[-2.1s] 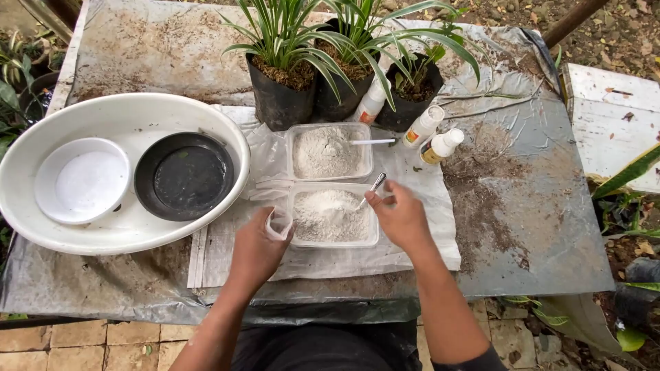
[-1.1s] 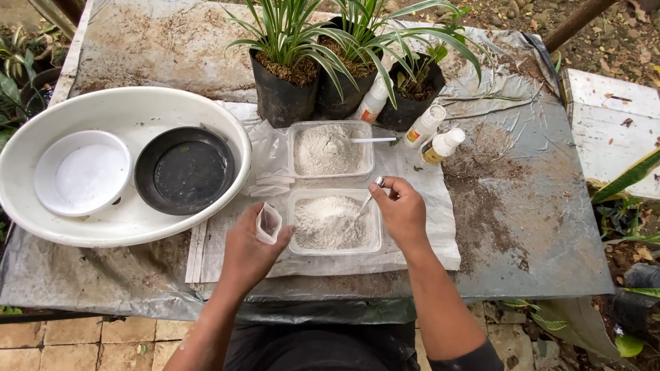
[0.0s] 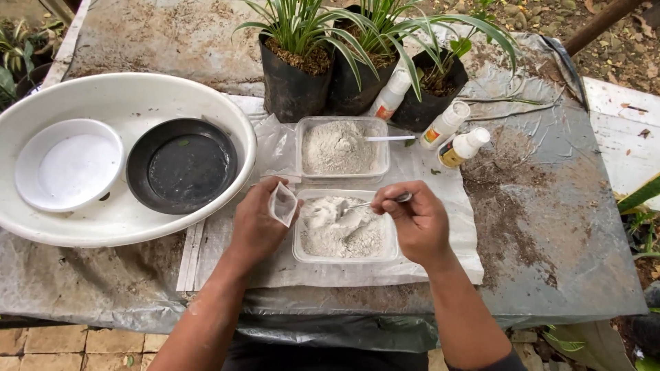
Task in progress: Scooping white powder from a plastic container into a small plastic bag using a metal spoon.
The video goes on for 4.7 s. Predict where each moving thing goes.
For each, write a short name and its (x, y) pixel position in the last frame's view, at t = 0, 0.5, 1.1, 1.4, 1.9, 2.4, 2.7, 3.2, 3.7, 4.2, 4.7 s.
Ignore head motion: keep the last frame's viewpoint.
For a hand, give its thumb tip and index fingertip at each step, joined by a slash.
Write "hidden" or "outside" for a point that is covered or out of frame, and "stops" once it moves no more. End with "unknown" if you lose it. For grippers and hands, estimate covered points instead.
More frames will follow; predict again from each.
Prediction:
small clear plastic bag: (283, 204) (282, 199) (285, 202) (306, 199) (296, 202) (295, 200) (298, 202) (302, 203) (308, 206) (303, 204) (268, 206)
metal spoon: (371, 203) (347, 196) (348, 202) (362, 192) (359, 194) (356, 198) (365, 190) (373, 185) (330, 208) (361, 189) (352, 193)
left hand: (300, 206)/(285, 182) (300, 201)/(288, 172) (306, 206)/(291, 177) (316, 211)/(310, 179) (309, 212)/(305, 183) (309, 207)/(301, 179) (311, 208)/(303, 181) (317, 216)/(309, 180) (321, 217)/(312, 181) (315, 215)/(306, 183) (300, 199)/(273, 177)
right hand: (381, 200)/(384, 198) (352, 186)/(355, 183) (354, 191)/(356, 187) (373, 177)/(372, 168) (366, 190)/(367, 177) (361, 194)/(362, 179) (379, 179)/(377, 166) (415, 169)/(411, 159) (344, 211)/(340, 214) (405, 189)/(400, 185) (370, 186)/(365, 183)

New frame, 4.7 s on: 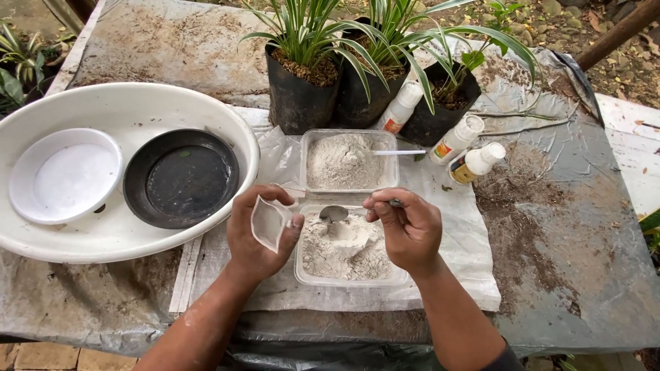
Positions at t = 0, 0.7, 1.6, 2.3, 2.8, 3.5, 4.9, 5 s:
small clear plastic bag: (268, 224) (292, 224) (307, 225) (298, 216) (295, 214) (297, 212) (287, 203) (286, 202)
metal spoon: (359, 210) (357, 208) (370, 211) (389, 211) (366, 215) (374, 206) (359, 228) (361, 226)
left hand: (303, 217)/(274, 192) (309, 211)/(300, 196) (325, 236)/(314, 196) (313, 224)/(304, 192) (313, 221)/(301, 188) (315, 222)/(297, 183) (313, 216)/(293, 182) (313, 216)/(292, 182)
right hand: (378, 203)/(374, 200) (379, 193)/(372, 190) (404, 198)/(401, 190) (427, 196)/(418, 191) (382, 202)/(378, 201) (417, 210)/(407, 209) (381, 246)/(378, 246) (382, 245)/(379, 246)

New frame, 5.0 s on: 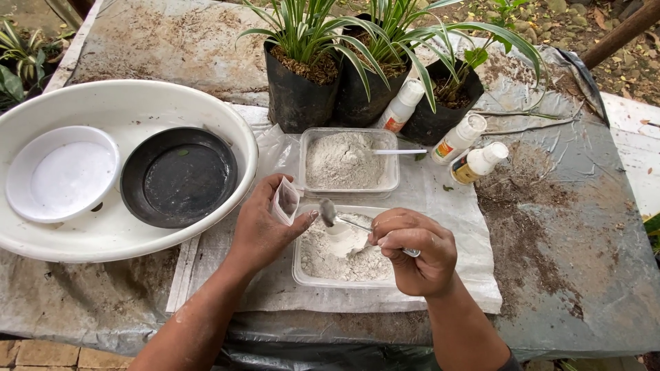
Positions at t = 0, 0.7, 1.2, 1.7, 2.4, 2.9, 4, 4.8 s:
small clear plastic bag: (285, 201) (285, 200) (286, 212) (299, 216) (302, 221) (303, 222) (298, 214) (296, 216)
metal spoon: (359, 227) (356, 228) (350, 219) (369, 215) (368, 214) (391, 203) (388, 209) (372, 210)
left hand: (311, 216)/(290, 181) (310, 215)/(291, 185) (302, 213)/(297, 191) (312, 228)/(304, 186) (314, 231)/(308, 204) (314, 231)/(307, 203) (312, 227)/(303, 195) (312, 223)/(302, 195)
right hand: (381, 247)/(378, 247) (372, 247)/(369, 254) (361, 223)/(358, 224) (382, 211)/(379, 211) (382, 200)/(382, 193) (420, 178)/(416, 173) (423, 197)/(420, 192) (387, 199)/(384, 192)

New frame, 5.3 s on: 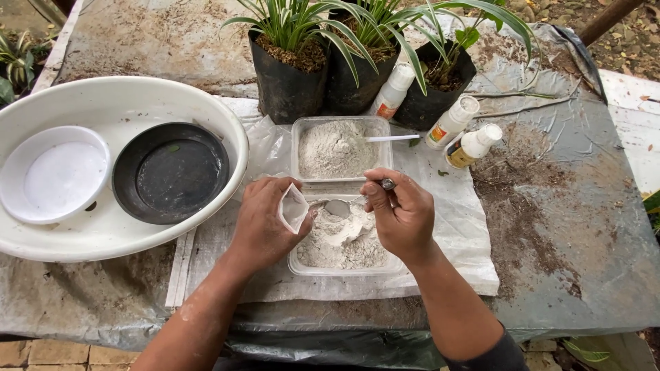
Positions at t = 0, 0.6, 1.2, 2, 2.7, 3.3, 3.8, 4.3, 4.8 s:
small clear plastic bag: (293, 208) (299, 211) (275, 195) (283, 200) (291, 205) (304, 213) (278, 196) (281, 196) (286, 200)
metal spoon: (357, 199) (380, 188) (388, 196) (366, 197) (363, 196) (347, 207) (356, 201) stops
left hand: (310, 214)/(298, 188) (313, 220)/(304, 188) (305, 212)/(294, 186) (308, 207)/(293, 180) (310, 211)/(297, 182) (317, 227)/(310, 192) (305, 202)/(290, 179) (306, 204)/(291, 181) (310, 206)/(293, 180)
right hand: (371, 185)/(368, 177) (417, 165)/(413, 157) (425, 183)/(420, 177) (383, 185)/(381, 177) (380, 183)/(380, 172) (362, 201)/(364, 194) (367, 190)/(367, 185) (364, 190)/(363, 187) (366, 187)/(365, 181)

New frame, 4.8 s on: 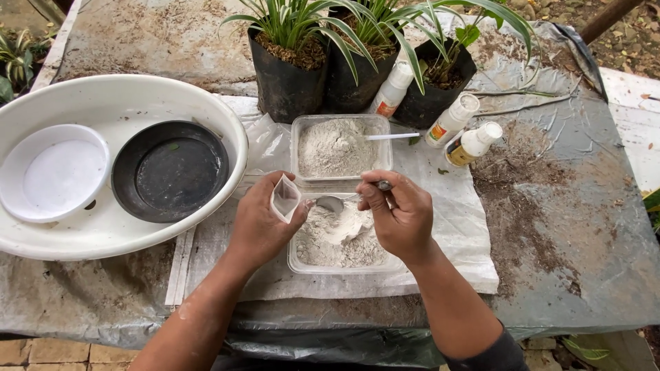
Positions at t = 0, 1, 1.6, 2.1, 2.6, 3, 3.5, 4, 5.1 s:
small clear plastic bag: (286, 198) (303, 209) (283, 197) (277, 195) (272, 192) (272, 192) (271, 192) (280, 194) (282, 195)
metal spoon: (351, 199) (338, 210) (375, 209) (393, 197) (372, 200) (350, 207) (333, 207) (343, 210) (352, 200)
left hand: (309, 204)/(293, 178) (316, 222)/(308, 187) (310, 205)/(293, 177) (303, 199)/(286, 174) (298, 196)/(281, 173) (298, 196)/(279, 172) (298, 196)/(278, 171) (304, 200)/(294, 178) (303, 200)/(295, 182)
right hand: (365, 185)/(364, 179) (350, 210)/(350, 208) (387, 190)/(385, 187) (406, 177)/(406, 176) (378, 196)/(372, 195) (356, 216)/(350, 215) (345, 226)/(338, 227) (362, 216)/(355, 217) (369, 209)/(369, 205)

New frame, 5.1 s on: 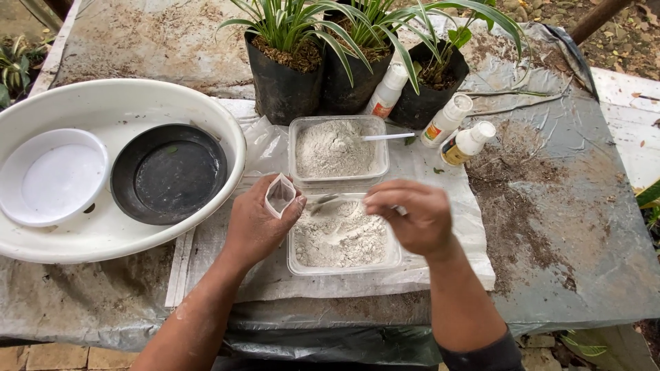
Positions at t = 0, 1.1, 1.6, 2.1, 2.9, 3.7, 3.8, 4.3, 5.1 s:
small clear plastic bag: (279, 195) (281, 196) (279, 195) (280, 195) (278, 196) (277, 196) (276, 194) (288, 203) (296, 208)
metal spoon: (349, 199) (366, 196) (366, 196) (366, 196) (366, 196) (345, 205) (345, 202) (367, 199) (366, 200)
left hand: (300, 199)/(292, 183) (303, 201)/(294, 189) (302, 201)/(292, 183) (303, 201)/(294, 185) (302, 201)/(296, 197) (299, 200)/(290, 183) (299, 199)/(288, 179) (305, 211)/(296, 181) (306, 219)/(299, 187)
right hand: (366, 207)/(366, 203) (420, 219)/(409, 216) unknown

